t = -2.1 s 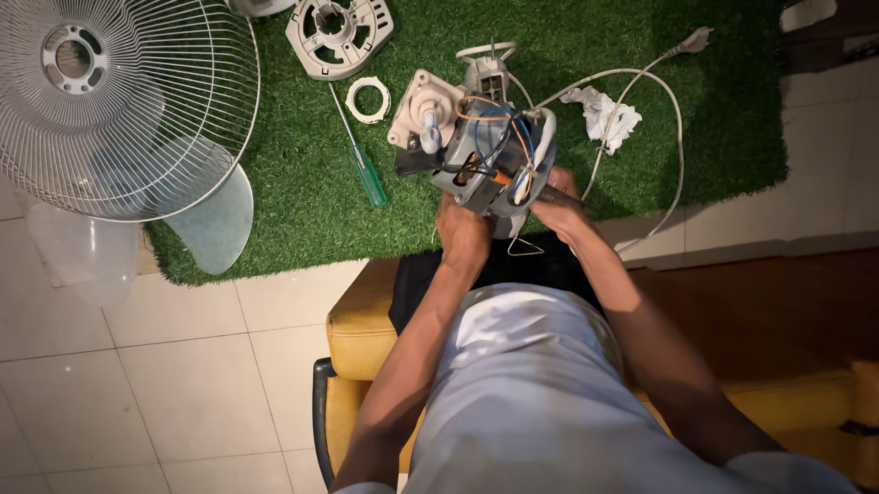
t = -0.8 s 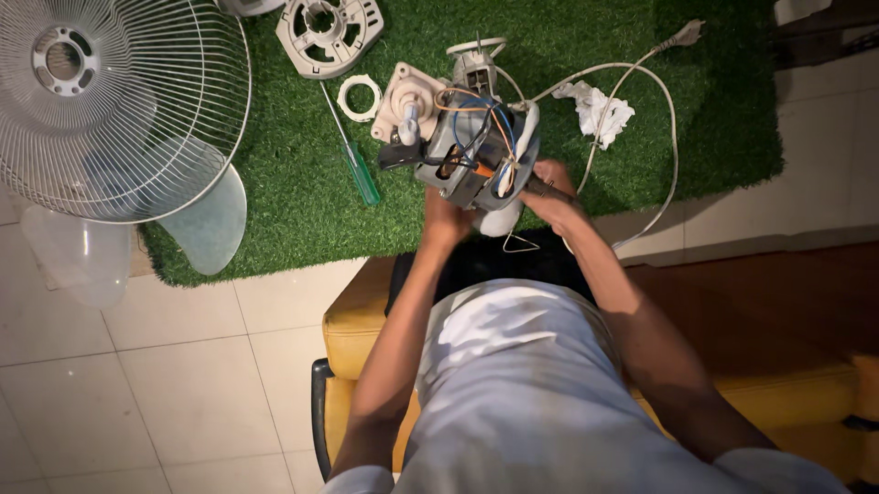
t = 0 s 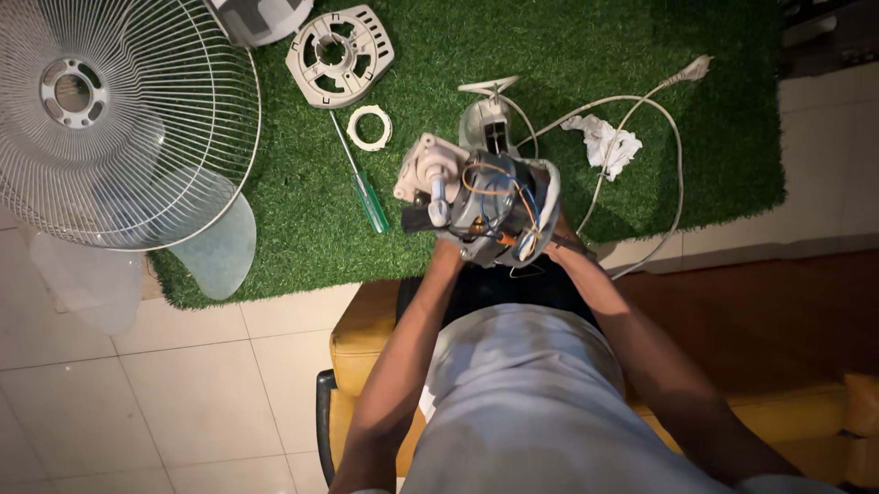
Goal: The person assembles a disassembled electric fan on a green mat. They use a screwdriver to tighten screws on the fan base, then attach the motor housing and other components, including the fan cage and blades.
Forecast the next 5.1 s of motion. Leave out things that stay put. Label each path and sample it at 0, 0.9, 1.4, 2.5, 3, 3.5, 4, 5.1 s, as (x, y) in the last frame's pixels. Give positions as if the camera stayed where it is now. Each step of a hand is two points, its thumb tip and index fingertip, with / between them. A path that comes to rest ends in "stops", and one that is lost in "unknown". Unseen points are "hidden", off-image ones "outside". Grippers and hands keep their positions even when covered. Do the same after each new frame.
fan body with motor and white base: (492, 203) (490, 159) (488, 161) (477, 171) (475, 133) (466, 168) (469, 188) (471, 196)
left hand: (488, 208)/(482, 189) (491, 214)/(465, 178) (503, 224)/(489, 199) (530, 250)/(399, 176) (487, 142)/(372, 30) (487, 108)/(364, 16) (494, 116)/(374, 31) (510, 133)/(384, 45)
right hand: (519, 201)/(519, 181) (515, 208)/(518, 184) (526, 198)/(525, 176) (465, 229)/(515, 177) (472, 239)/(526, 177) (516, 244)/(507, 235) (521, 263)/(526, 259) (557, 271)/(547, 262)

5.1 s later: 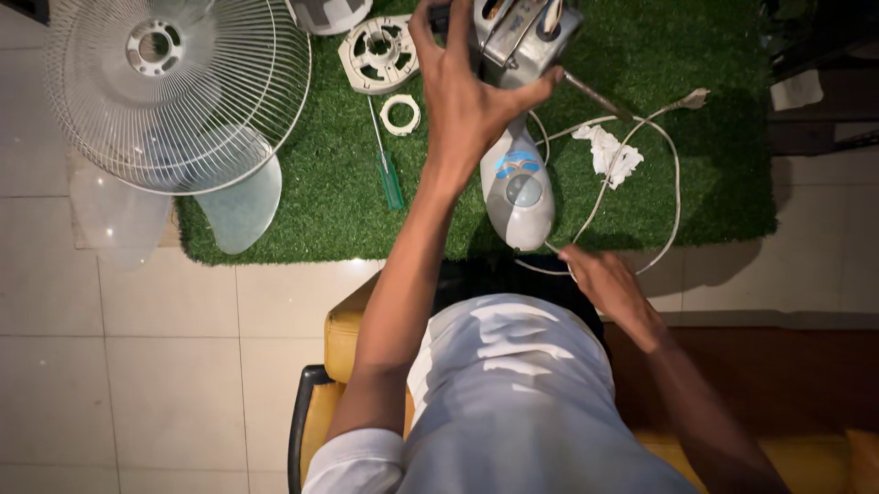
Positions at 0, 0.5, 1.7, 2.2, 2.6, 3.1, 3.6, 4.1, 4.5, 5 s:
fan body with motor and white base: (514, 126) (519, 133) (515, 105) (517, 106) (520, 100) (517, 94) (526, 97) (517, 120) (524, 100) (513, 124)
left hand: (551, 75)/outside (556, 83)/outside (541, 71)/outside (532, 74)/outside (523, 68)/outside (527, 30)/outside (537, 134)/(543, 6) (532, 173)/(496, 57) (542, 86)/outside (511, 202)/(476, 101)
right hand: (572, 262)/(564, 255) (575, 280)/(559, 269) (476, 174)/(514, 125) (475, 178)/(507, 133) (476, 177)/(507, 130) (474, 181)/(505, 133) (479, 179)/(510, 138) (480, 181)/(510, 140) (479, 182)/(508, 132) (477, 181)/(508, 147)

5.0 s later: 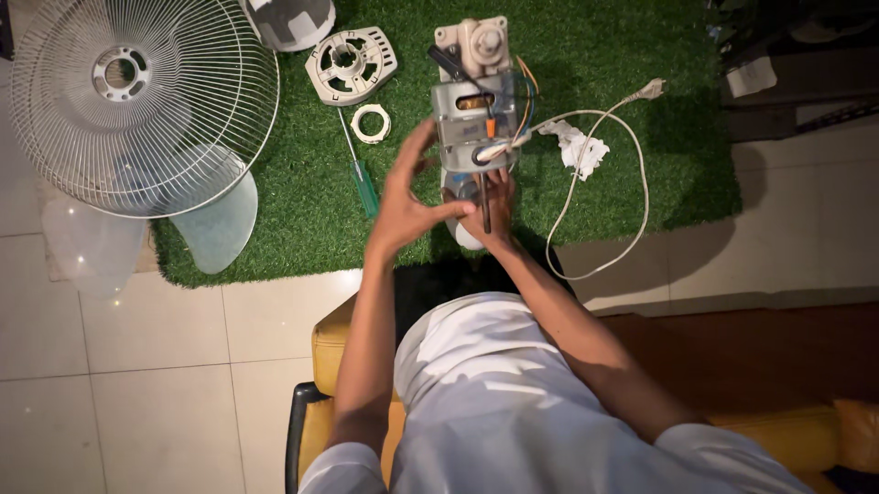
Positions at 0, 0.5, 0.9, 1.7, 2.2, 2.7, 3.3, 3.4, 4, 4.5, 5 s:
fan body with motor and white base: (475, 140) (472, 144) (467, 142) (466, 140) (473, 159) (440, 154) (457, 159) (461, 161) (481, 163) (470, 161) (439, 163)
white cylindrical motor housing: (290, 21) (290, 21) (290, 21) (290, 21) (290, 21) (290, 21) (290, 21) outside outside (270, 6) outside
left hand: (474, 212)/(433, 120) (475, 230)/(457, 184) (412, 194)/(389, 154) (368, 103)/(361, 102) (384, 127)/(379, 101) (421, 156)/(381, 114) (310, 40)/(291, 15) (294, 22)/outside (254, 10)/outside (261, 50)/(286, 73) (332, 72)/(335, 50)
right hand: (446, 196)/(472, 162) (455, 198)/(467, 183) (443, 188)/(463, 169) (441, 199)/(464, 161) (453, 203)/(475, 164) (511, 85)/(510, 63) (419, 154)/(419, 83) (414, 149)/(411, 82) (420, 145)/(422, 79) (419, 141)/(422, 78) (409, 134)/(408, 67)

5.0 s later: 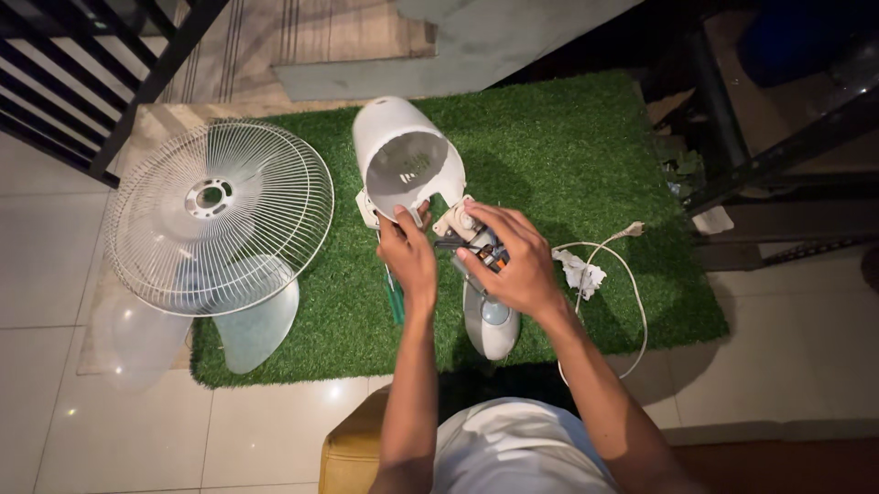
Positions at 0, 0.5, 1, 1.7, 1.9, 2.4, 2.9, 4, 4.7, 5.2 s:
fan body with motor and white base: (486, 279) (482, 279) (482, 274) (483, 275) (482, 276) (490, 288) (488, 305) (492, 322) (484, 324) (484, 320)
white cylindrical motor housing: (407, 158) (429, 164) (422, 171) (425, 188) (425, 190) (445, 213) (451, 230) (466, 239) stops
left hand: (401, 209)/(402, 194) (425, 222)/(420, 205) (437, 242)/(415, 220) (393, 220)/(391, 217) (415, 218)/(392, 211) (450, 250)/(405, 222) (458, 274)/(409, 238) (475, 285)/(448, 245) (465, 258)/(419, 229) (442, 262)/(431, 236)
right hand: (463, 256)/(468, 209) (457, 256)/(473, 205) (454, 243)/(500, 175) (457, 252)/(480, 194) (450, 258)/(489, 193) (459, 284)/(523, 231) (471, 301)/(525, 233) (508, 296)/(519, 261) (499, 266)/(519, 232) (475, 286)/(506, 230)

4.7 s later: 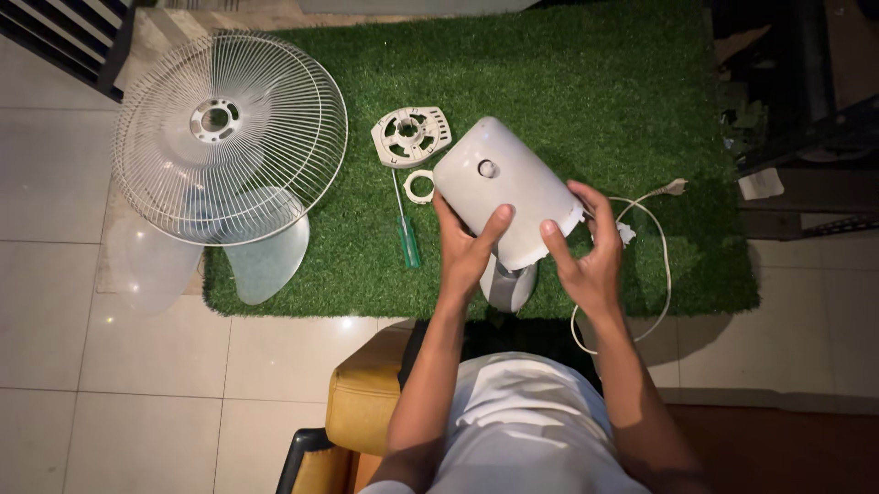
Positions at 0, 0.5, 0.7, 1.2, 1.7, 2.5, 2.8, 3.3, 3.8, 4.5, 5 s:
fan body with motor and white base: (508, 279) (510, 275) (510, 282) (510, 282) (510, 282) (510, 282) (510, 282) (515, 283) (509, 281) (488, 216) (594, 241)
white cylindrical motor housing: (505, 192) (506, 187) (500, 189) (502, 192) (520, 218) (508, 190) (508, 190) (524, 200) (536, 200) (398, 218) (494, 260)
white slotted motor front plate: (411, 136) (411, 136) (411, 136) (404, 138) (500, 119) (669, 202) (662, 205) (605, 204) (602, 185) stops
left hand: (507, 212)/(454, 173) (478, 213)/(465, 181) (394, 166)/(411, 173) (398, 150)/(384, 148) (450, 173)/(431, 162) (552, 228)/(542, 199) (552, 232)/(520, 192) (545, 217)/(464, 169) (552, 218)/(463, 160) (382, 207)/(345, 199) (464, 248)/(458, 239)
right hand: (546, 224)/(571, 186) (515, 244)/(561, 183) (515, 248)/(559, 187) (515, 251)/(559, 189) (513, 255)/(566, 190) (619, 211)/(658, 174) (618, 201)/(674, 155) (584, 224)/(602, 221) (518, 281)/(534, 272) (514, 273)/(561, 249) (631, 310)/(695, 288)

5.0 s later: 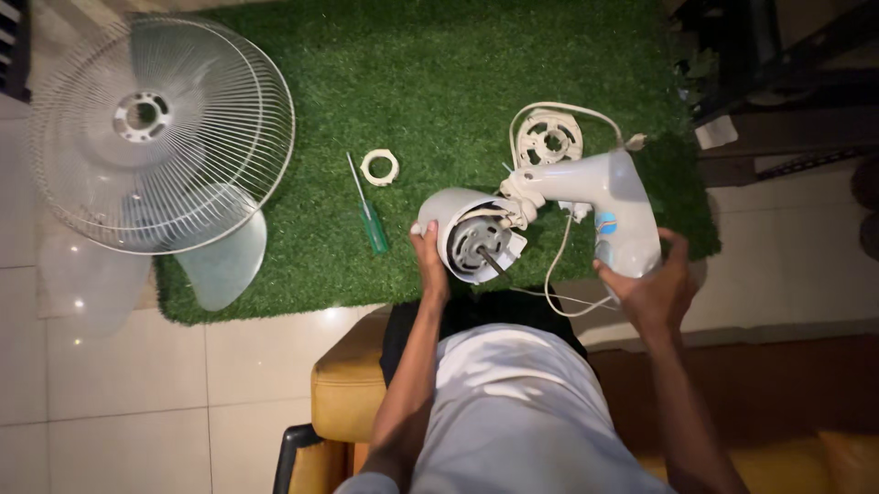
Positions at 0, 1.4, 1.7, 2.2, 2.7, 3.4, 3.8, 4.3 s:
fan body with motor and white base: (563, 199) (564, 199) (573, 196) (576, 201) (574, 195) (575, 199) (580, 209) (604, 208)
white cylindrical motor housing: (460, 231) (475, 188) (481, 184) (479, 191) (479, 190) (480, 190) (486, 187) (493, 168)
white slotted motor front plate: (548, 140) (548, 140) (548, 140) (548, 140) (553, 132) (666, 81) (620, 138) (569, 180)
left hand: (429, 222)/(424, 214) (490, 204)/(458, 172) (491, 195)/(461, 163) (494, 208)/(465, 175) (492, 211)/(463, 180) (493, 209)/(464, 176) (497, 200)/(468, 166) (487, 174)/(465, 147)
right hand: (598, 265)/(657, 237) (567, 157)/(562, 146) (564, 162)/(564, 149) (609, 102)/(611, 99) (552, 149)/(575, 136) (654, 101)/(702, 92) (631, 142)/(633, 113) (584, 193)/(558, 190)

